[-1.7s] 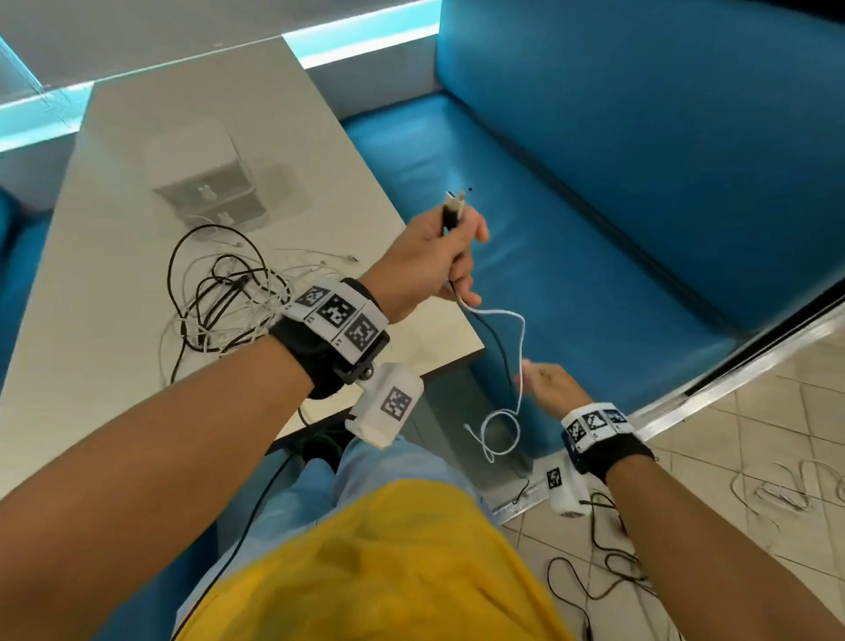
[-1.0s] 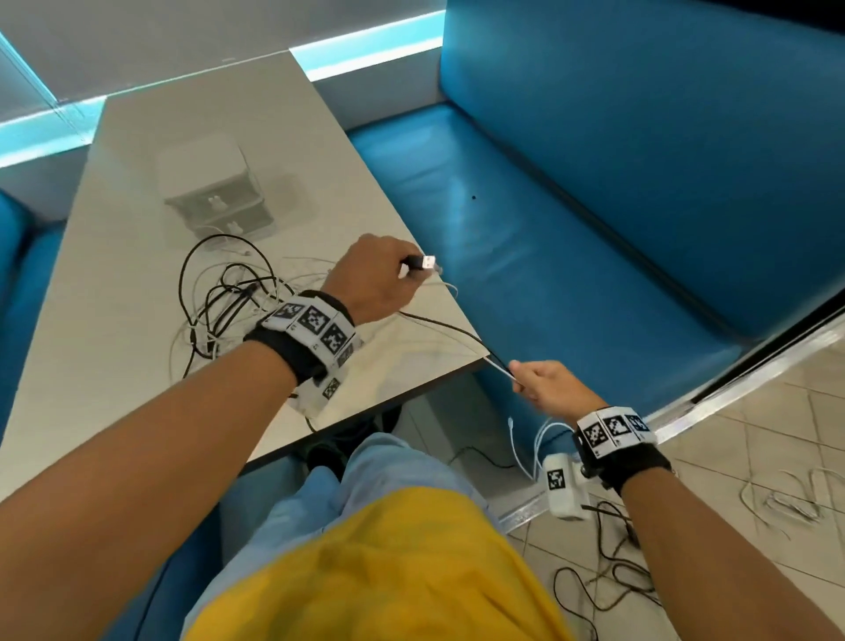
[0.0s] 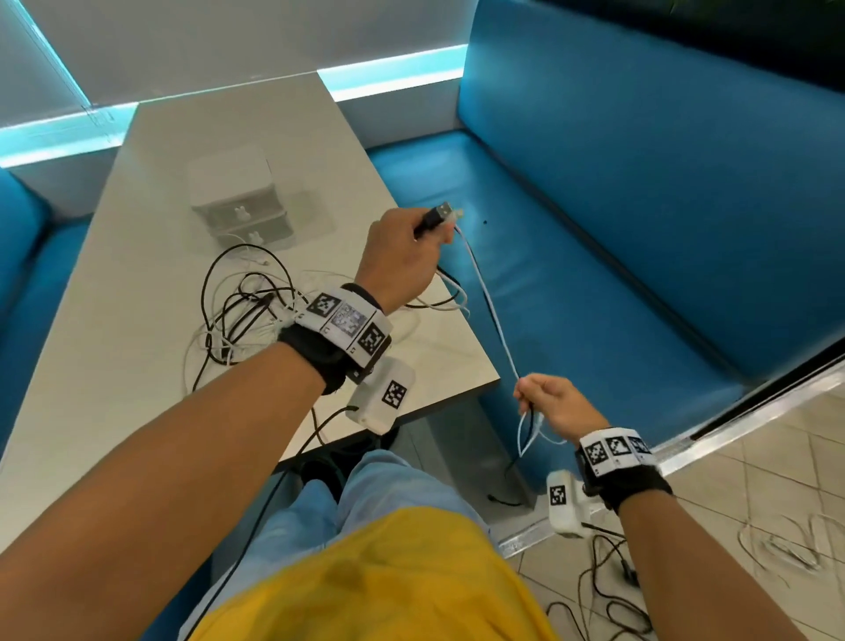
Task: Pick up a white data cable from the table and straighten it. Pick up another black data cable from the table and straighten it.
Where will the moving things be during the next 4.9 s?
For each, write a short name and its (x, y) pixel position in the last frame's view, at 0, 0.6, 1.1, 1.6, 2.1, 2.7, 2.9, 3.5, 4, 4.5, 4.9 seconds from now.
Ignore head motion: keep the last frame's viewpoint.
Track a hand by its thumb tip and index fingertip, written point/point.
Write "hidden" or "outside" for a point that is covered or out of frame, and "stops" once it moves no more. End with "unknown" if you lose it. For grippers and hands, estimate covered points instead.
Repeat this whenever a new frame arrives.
bunch of white and black data cables: (492, 315) (496, 310) (485, 312) (478, 309) (481, 327) (464, 386) (487, 375) (350, 381) (304, 391) (280, 414) (264, 427)
left hand: (453, 214)/(450, 245) (491, 329)/(464, 332) (500, 307)/(483, 320) (491, 294)/(485, 307) (491, 318)/(480, 330) (531, 312)/(510, 352) (512, 270)/(489, 313) (357, 281)/(353, 290) (308, 293)/(310, 306) (243, 296)/(221, 312) (235, 313)/(203, 332)
right hand: (518, 378)/(517, 400) (502, 355)/(514, 375) (511, 342)/(497, 341) (505, 367)/(490, 342) (539, 417)/(540, 443) (546, 315)/(531, 333) (488, 317)/(466, 328) (350, 264)/(347, 253) (286, 280)/(282, 265) (300, 293)/(303, 290) (297, 346)/(297, 349)

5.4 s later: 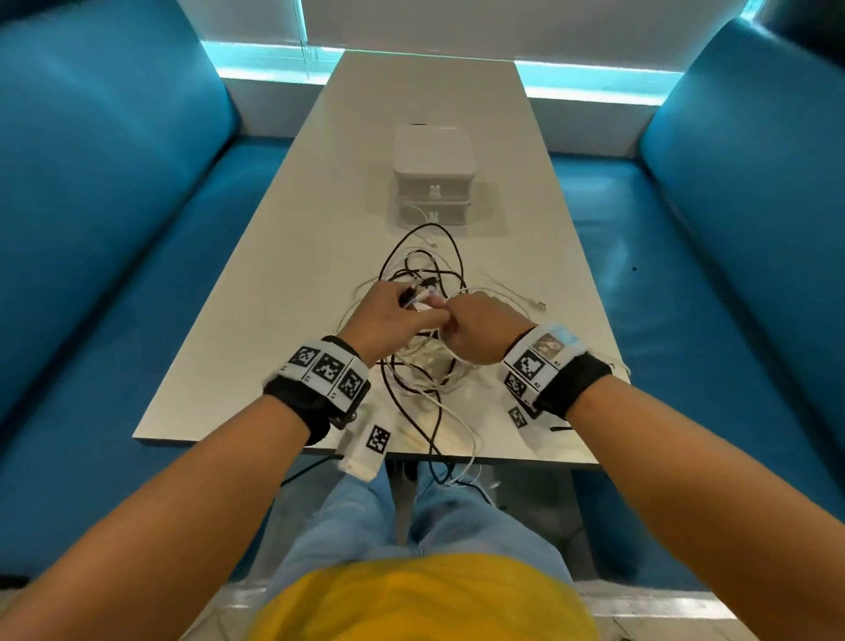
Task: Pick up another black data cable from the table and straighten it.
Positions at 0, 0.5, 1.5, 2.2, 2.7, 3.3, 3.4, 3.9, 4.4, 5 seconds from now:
bunch of white and black data cables: (425, 410) (430, 407) (430, 388) (414, 359) (419, 383) (405, 395) (406, 396) (384, 382) (381, 382) (399, 392)
thick black data cable: (425, 271) (454, 269) (447, 307) (435, 290) (445, 296) (445, 294) (444, 295) (427, 266) (409, 268) (433, 276)
tangle of white and black cables: (429, 350) (429, 350) (429, 350) (447, 325) (453, 309) (467, 326) (466, 324) (456, 291) (449, 284) (459, 308)
left hand: (446, 314)/(438, 310) (447, 284)/(424, 305) (429, 265)/(442, 258) (391, 171)/(408, 215) (450, 271)/(464, 255) (455, 277)/(463, 287) (457, 279)/(464, 288) (384, 226)/(395, 232) (367, 218)/(380, 219) (457, 262)/(446, 251)
right hand: (447, 327)/(458, 336) (488, 245)/(489, 245) (431, 266)/(445, 251) (437, 313)/(441, 313) (456, 260)/(441, 251) (454, 249)/(451, 237) (448, 250)/(446, 237) (488, 262)/(485, 279) (482, 250)/(484, 215) (438, 232)/(426, 233)

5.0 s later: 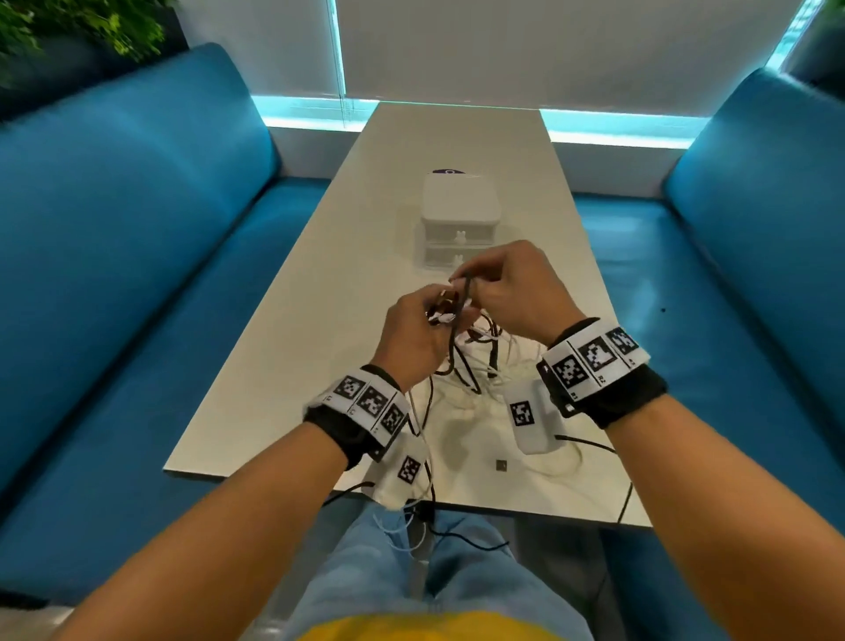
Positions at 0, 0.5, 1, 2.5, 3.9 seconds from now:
bunch of white and black data cables: (420, 439) (426, 459) (422, 461) (358, 450) (366, 450)
thick black data cable: (457, 324) (476, 314) (439, 289) (370, 322) (402, 321)
tangle of white and black cables: (482, 357) (483, 349) (483, 337) (423, 323) (425, 336)
left hand: (481, 311)/(471, 300) (460, 300)/(461, 308) (400, 259)/(411, 272) (324, 275)/(333, 287) (361, 283)/(369, 293)
right hand: (463, 282)/(451, 284) (454, 271)/(448, 251) (489, 307)/(484, 302) (404, 384)/(404, 362) (442, 301)/(427, 292)

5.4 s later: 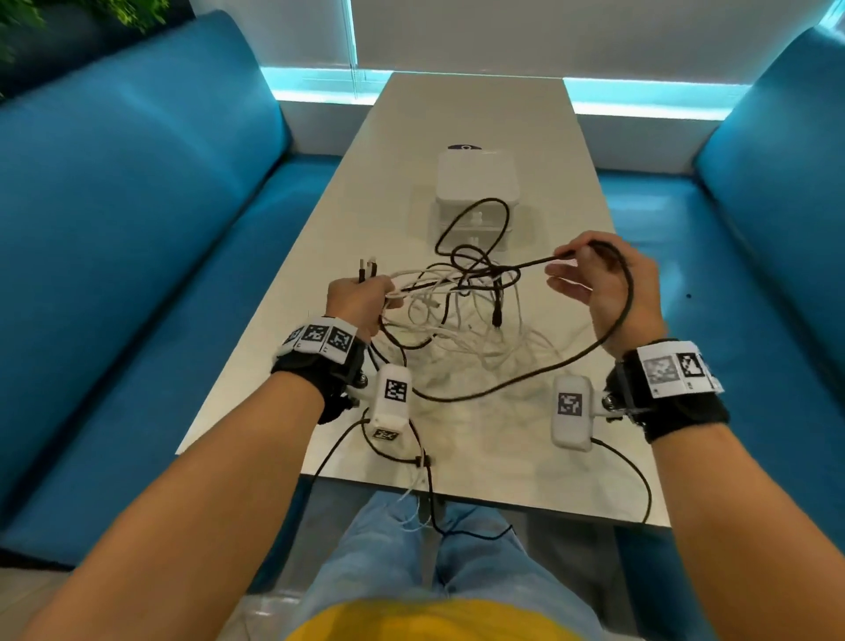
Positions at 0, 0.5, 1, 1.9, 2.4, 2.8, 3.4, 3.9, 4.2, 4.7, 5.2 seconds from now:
thick black data cable: (535, 317) (560, 351) (530, 316) (579, 313) (480, 432) (458, 436) (473, 332) (461, 365) (483, 340) (470, 376) (494, 384)
tangle of white and black cables: (462, 307) (476, 332) (439, 309) (475, 353) (462, 364) stops
left hand: (389, 292)/(393, 296) (479, 284)/(463, 291) (380, 273)/(374, 292) (477, 321)/(449, 323) (474, 274)/(476, 294) (446, 270)/(455, 292) (452, 294)/(444, 295) (434, 299)/(447, 288) (450, 303)/(449, 319) (455, 288)/(454, 306) (467, 305)/(459, 311)
right hand: (578, 244)/(571, 246) (541, 254)/(531, 256) (621, 255)/(614, 259) (673, 185)/(668, 166) (494, 300)/(493, 301) (470, 326)/(464, 317) (523, 274)/(519, 276) (477, 293)/(470, 291) (534, 251)/(529, 252) (473, 282)/(472, 288) (486, 288)/(483, 253)

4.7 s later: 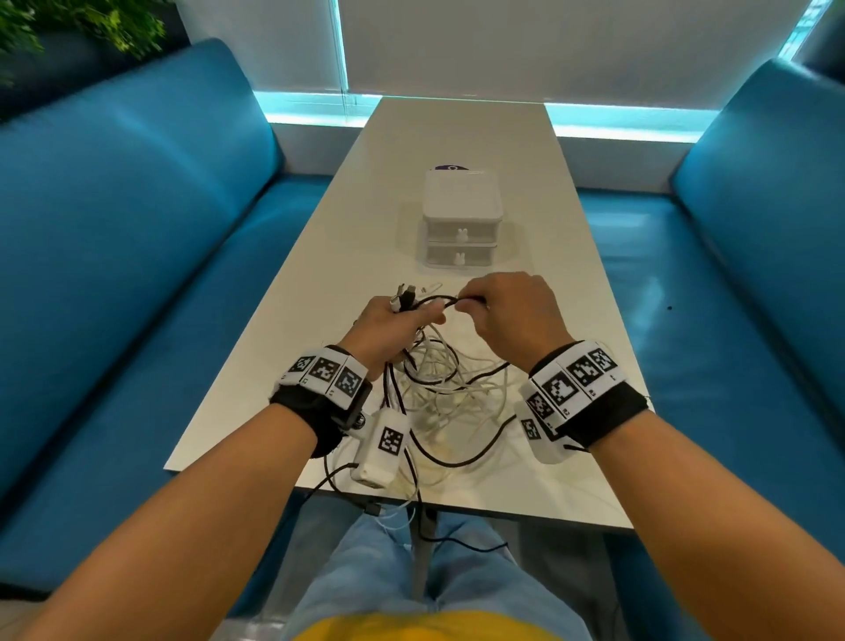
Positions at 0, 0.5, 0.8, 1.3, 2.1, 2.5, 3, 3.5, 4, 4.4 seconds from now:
bunch of white and black data cables: (409, 459) (409, 463) (397, 452) (399, 447) (396, 446) (403, 449) (403, 453) (393, 420) (411, 449) (413, 450)
thick black data cable: (456, 386) (479, 394) (520, 379) (483, 391) (503, 252) (557, 287) (491, 373) (466, 351) (518, 325) (502, 395)
tangle of white and black cables: (442, 374) (442, 374) (442, 374) (442, 374) (442, 374) (437, 366) (437, 366) (459, 394) stops
left hand: (440, 301)/(440, 318) (452, 317)/(445, 323) (420, 295)/(422, 304) (447, 316)/(438, 322) (451, 308)/(436, 318) (441, 301)/(443, 305) (380, 280)/(384, 290) (434, 244)/(433, 254) (463, 315)/(469, 329) (471, 308)/(470, 315)
right hand: (457, 295)/(457, 301) (469, 301)/(467, 267) (537, 291)/(534, 279) (470, 250)/(461, 259) (607, 183)/(605, 166) (441, 331)/(437, 322) (454, 349)/(459, 343) (458, 262)/(449, 200) (547, 169)/(543, 193) (477, 293)/(462, 270)

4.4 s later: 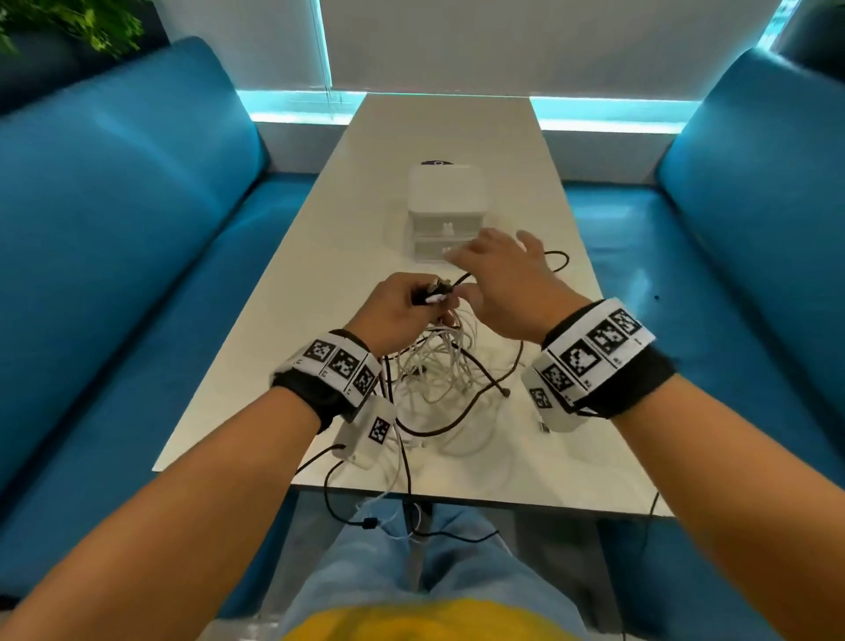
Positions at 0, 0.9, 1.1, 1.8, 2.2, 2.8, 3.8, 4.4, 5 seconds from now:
bunch of white and black data cables: (401, 443) (400, 429) (428, 418) (512, 420) (595, 426) (745, 541) (690, 534) (651, 506) (659, 486)
thick black data cable: (488, 386) (526, 384) (532, 381) (593, 363) (722, 357) (745, 559) (681, 530) (645, 509) (653, 492)
left hand: (455, 300)/(454, 308) (422, 273)/(429, 293) (444, 259)/(459, 275) (544, 216)/(540, 257) (663, 265)/(653, 306) (829, 407)/(809, 413) (755, 402)/(731, 449) (707, 382)/(709, 416) (709, 328)/(715, 371)
right hand: (460, 285)/(446, 263) (524, 264)/(518, 259) (544, 370)/(506, 331) (606, 296)/(593, 284) (792, 316)/(764, 304) (749, 579)/(737, 457) (789, 388)/(742, 403) (731, 338)/(682, 361) (743, 326)/(675, 322)

